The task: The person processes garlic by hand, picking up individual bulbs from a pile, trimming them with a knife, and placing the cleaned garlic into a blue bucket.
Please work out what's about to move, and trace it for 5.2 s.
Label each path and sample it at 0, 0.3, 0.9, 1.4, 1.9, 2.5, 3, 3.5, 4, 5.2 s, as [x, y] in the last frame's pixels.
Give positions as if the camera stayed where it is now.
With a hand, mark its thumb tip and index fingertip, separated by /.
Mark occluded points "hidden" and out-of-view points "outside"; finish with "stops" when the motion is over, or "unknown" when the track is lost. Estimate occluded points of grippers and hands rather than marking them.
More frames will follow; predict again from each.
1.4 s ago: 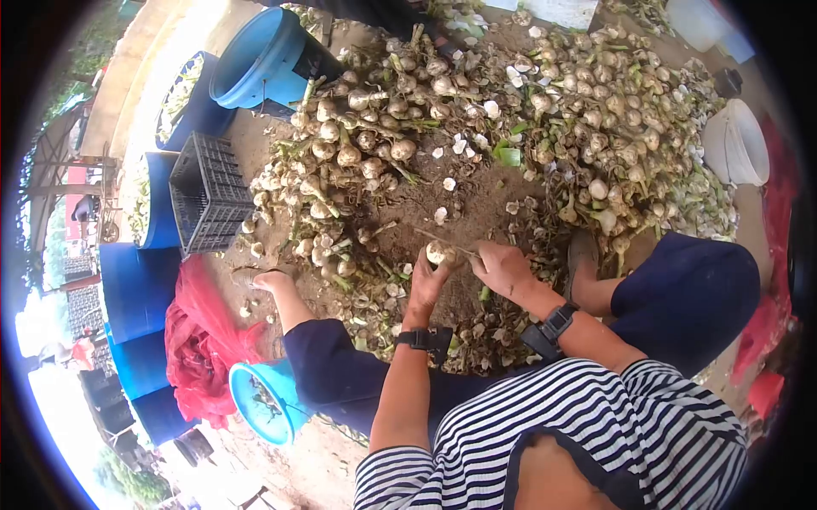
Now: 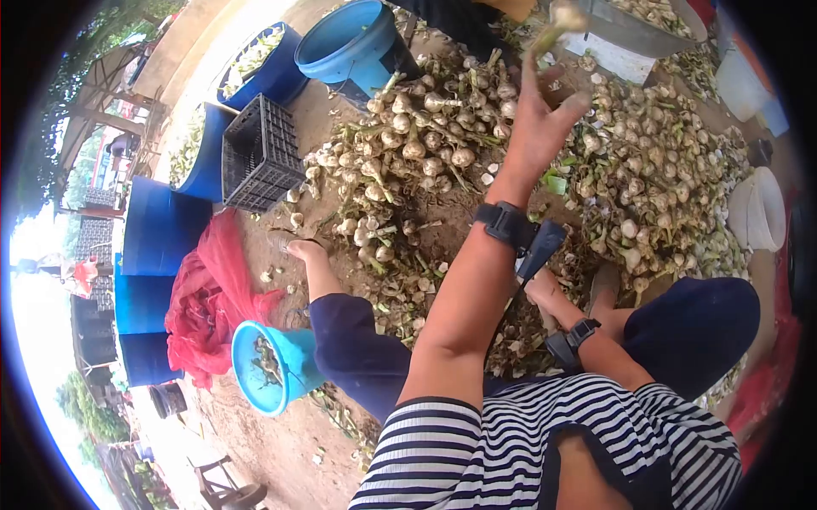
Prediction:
knife: hidden [526, 254] [506, 232] [501, 242] [494, 254] [516, 260] [518, 259] [486, 271] [532, 247] [533, 247]
garlic bulb with stalk: [410, 228] [410, 226] [478, 234] [510, 292] [472, 286] hidden hidden hidden hidden hidden
garlic bulb with stalk: [384, 254] [384, 254] [384, 254] [384, 254] [384, 254] [384, 254] [411, 250] [484, 263] [515, 296] hidden
left hand: [587, 97]/[535, 49] [420, 219]/[407, 231] [486, 239]/[482, 229] [518, 299]/[515, 281] [483, 285]/[482, 277] [485, 234]/[456, 214] [415, 257]/[396, 249] [501, 273]/[490, 260] [529, 326]/[516, 269] [409, 217]/[394, 232]
right hand: [521, 275]/[526, 284] [528, 276]/[529, 274] [517, 254]/[524, 251] [526, 278]/[532, 271] [516, 277]/[521, 270] [525, 283]/[530, 279] [522, 280]/[527, 279] [513, 282]/[515, 273] [542, 269]/[549, 268] [530, 271]/[532, 271]

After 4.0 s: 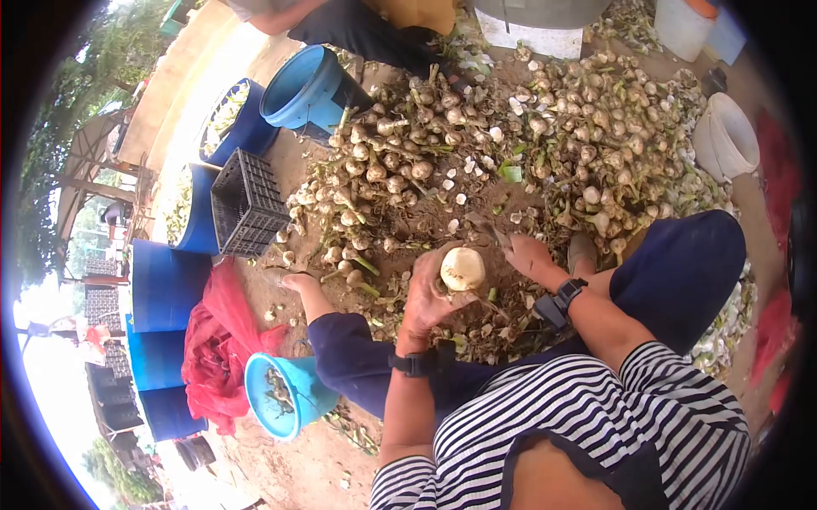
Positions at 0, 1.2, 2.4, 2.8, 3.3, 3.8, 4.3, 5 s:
knife: [492, 232] [500, 236] [489, 229] [456, 244] [474, 246] [487, 248] [446, 244] [487, 236]
garlic bulb with stalk: [391, 244] [376, 246] [456, 265] [448, 279] [545, 203] hidden hidden hidden
garlic bulb with stalk: [354, 278] [354, 278] [354, 278] [354, 278] [354, 278] [359, 275] [443, 245] [444, 257]
left hand: [481, 293]/[457, 245] [383, 233]/[374, 251] [468, 281]/[447, 248] [454, 277]/[452, 269] [499, 217]/[482, 191] [375, 274]/[361, 276] [453, 248]/[447, 240] [461, 276]/[441, 246]
right hand: [506, 250]/[514, 248] [501, 258]/[505, 258] [502, 248]/[509, 244] [476, 256]/[480, 247] [501, 266]/[506, 264] [494, 264]/[500, 258] [472, 252]/[475, 245] [494, 246]/[499, 243]

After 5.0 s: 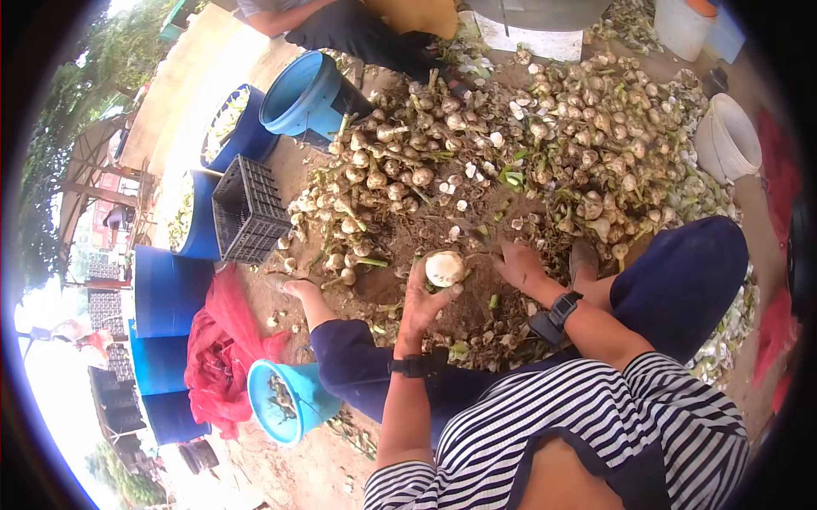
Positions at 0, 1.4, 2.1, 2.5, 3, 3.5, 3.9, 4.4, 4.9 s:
knife: [488, 245] [490, 243] [451, 267] [484, 239] [509, 255] [510, 235] [483, 220] [452, 268] [487, 244]
garlic bulb with stalk: [350, 260] [375, 268] [443, 265] [436, 268] [418, 239] hidden hidden hidden hidden
garlic bulb with stalk: hidden hidden hidden hidden hidden [398, 238] [433, 227] [441, 267] [428, 271]
left hand: [461, 286]/[440, 257] [385, 269]/[370, 261] [459, 273]/[455, 264] [453, 279]/[435, 257] [430, 229]/[425, 224] [417, 240]/[410, 238] [441, 229]/[443, 225] [460, 271]/[459, 269] [443, 284]/[428, 260]
right hand: [495, 255]/[499, 251] [491, 263]/[496, 266] [478, 270]/[477, 262] [500, 256]/[503, 251] [513, 269]/[520, 273] [510, 256]/[514, 262] [490, 244]/[499, 243] [477, 269]/[477, 262] [490, 256]/[496, 251]

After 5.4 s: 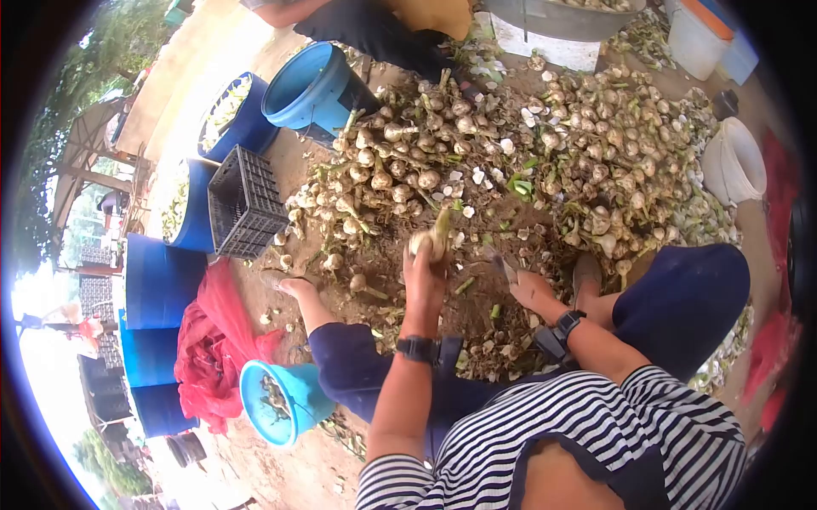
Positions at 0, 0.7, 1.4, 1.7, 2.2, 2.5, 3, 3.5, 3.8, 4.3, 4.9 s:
knife: [506, 270] [501, 250] [459, 271] [520, 254] [505, 259] [497, 262] [506, 247] [474, 240] [462, 273] [498, 254] [495, 258]
garlic bulb with stalk: [357, 282] [366, 275] [454, 270] [483, 289] [447, 285] [439, 118] hidden hidden hidden hidden hidden
garlic bulb with stalk: hidden hidden hidden hidden hidden hidden [396, 187] [446, 246] [452, 271] [446, 281] [442, 110]
left hand: [430, 232]/[430, 221] [379, 276]/[365, 274] [469, 275]/[465, 268] [493, 308]/[479, 275] [442, 281]/[444, 271] [451, 147]/[422, 128] [408, 200]/[402, 184] [456, 250]/[446, 237] [471, 283]/[464, 272] [461, 297]/[444, 267] [440, 122]/[444, 113]
right hand: [511, 286]/[519, 288] [500, 270]/[504, 270] [486, 279]/[487, 269] [523, 271]/[526, 265] [501, 271]/[503, 264] [505, 282]/[510, 284] [505, 267]/[506, 270] [487, 257]/[491, 249] [486, 278]/[487, 272] [506, 270]/[511, 262] [505, 279]/[510, 283]

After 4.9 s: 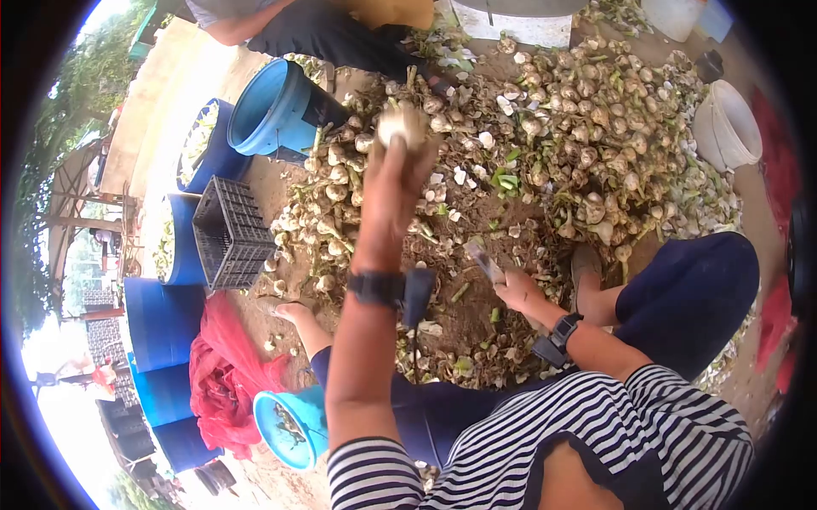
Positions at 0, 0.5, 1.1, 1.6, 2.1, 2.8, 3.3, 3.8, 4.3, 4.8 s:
knife: [486, 264] [511, 244] [447, 281] [487, 267] [508, 265] [502, 249] [457, 265] [513, 258] [459, 264] [494, 250]
garlic bulb with stalk: [413, 222] [414, 218] [447, 280] [439, 308] [459, 240] hidden hidden hidden hidden hidden
garlic bulb with stalk: hidden hidden hidden hidden hidden [374, 212] [442, 275] [476, 317] [432, 301] hidden
left hand: [400, 142]/[404, 128] [430, 223]/[408, 222] [465, 282]/[457, 276] [455, 309]/[439, 285] [471, 238]/[470, 221] [384, 226]/[381, 220] [453, 278]/[439, 269] [495, 333]/[481, 298] [436, 299]/[431, 288] [469, 212]/[442, 194]
right hand: [499, 285]/[506, 288] [509, 266]/[511, 267] [478, 284]/[480, 277] [497, 278]/[501, 268] [508, 278]/[516, 275] [507, 269]/[513, 271] [479, 281]/[485, 275] [511, 275]/[516, 271] [480, 275]/[484, 267] [501, 274]/[509, 276]

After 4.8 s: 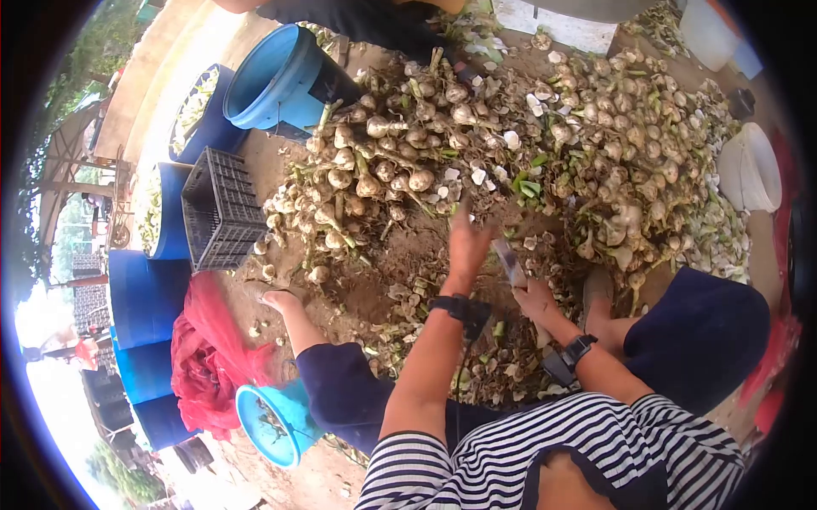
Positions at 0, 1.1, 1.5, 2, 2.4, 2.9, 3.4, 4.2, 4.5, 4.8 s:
knife: [509, 263] [489, 272] [476, 277] [495, 272] [504, 270] [476, 266] [502, 284] [515, 282] [531, 263] [525, 255]
garlic bulb with stalk: [397, 212] [485, 329] [444, 331] [574, 266] hidden hidden hidden hidden hidden hidden
garlic bulb with stalk: hidden hidden hidden hidden [325, 222] [420, 269] [488, 354] [455, 311] hidden hidden
garlic bulb with long stalk: hidden hidden hidden hidden hidden [443, 275] [487, 303] [459, 270] [452, 262] [447, 256]
left hand: [493, 223]/[464, 199] [498, 335]/[491, 313] [457, 332]/[441, 307] [562, 284]/[537, 228] [341, 217]/[308, 219] [431, 272]/[416, 258] [504, 367]/[489, 327] [479, 312]/[461, 283] [515, 268]/[515, 225] [469, 282]/[465, 254]
right hand: [514, 290]/[520, 292] [513, 301]/[517, 293] [502, 310]/[506, 300] [508, 300]/[511, 292] [508, 293]/[511, 290] [491, 291]/[497, 284] [518, 301]/[520, 294] [528, 306]/[529, 307] [531, 289]/[533, 296] [524, 281]/[525, 282]

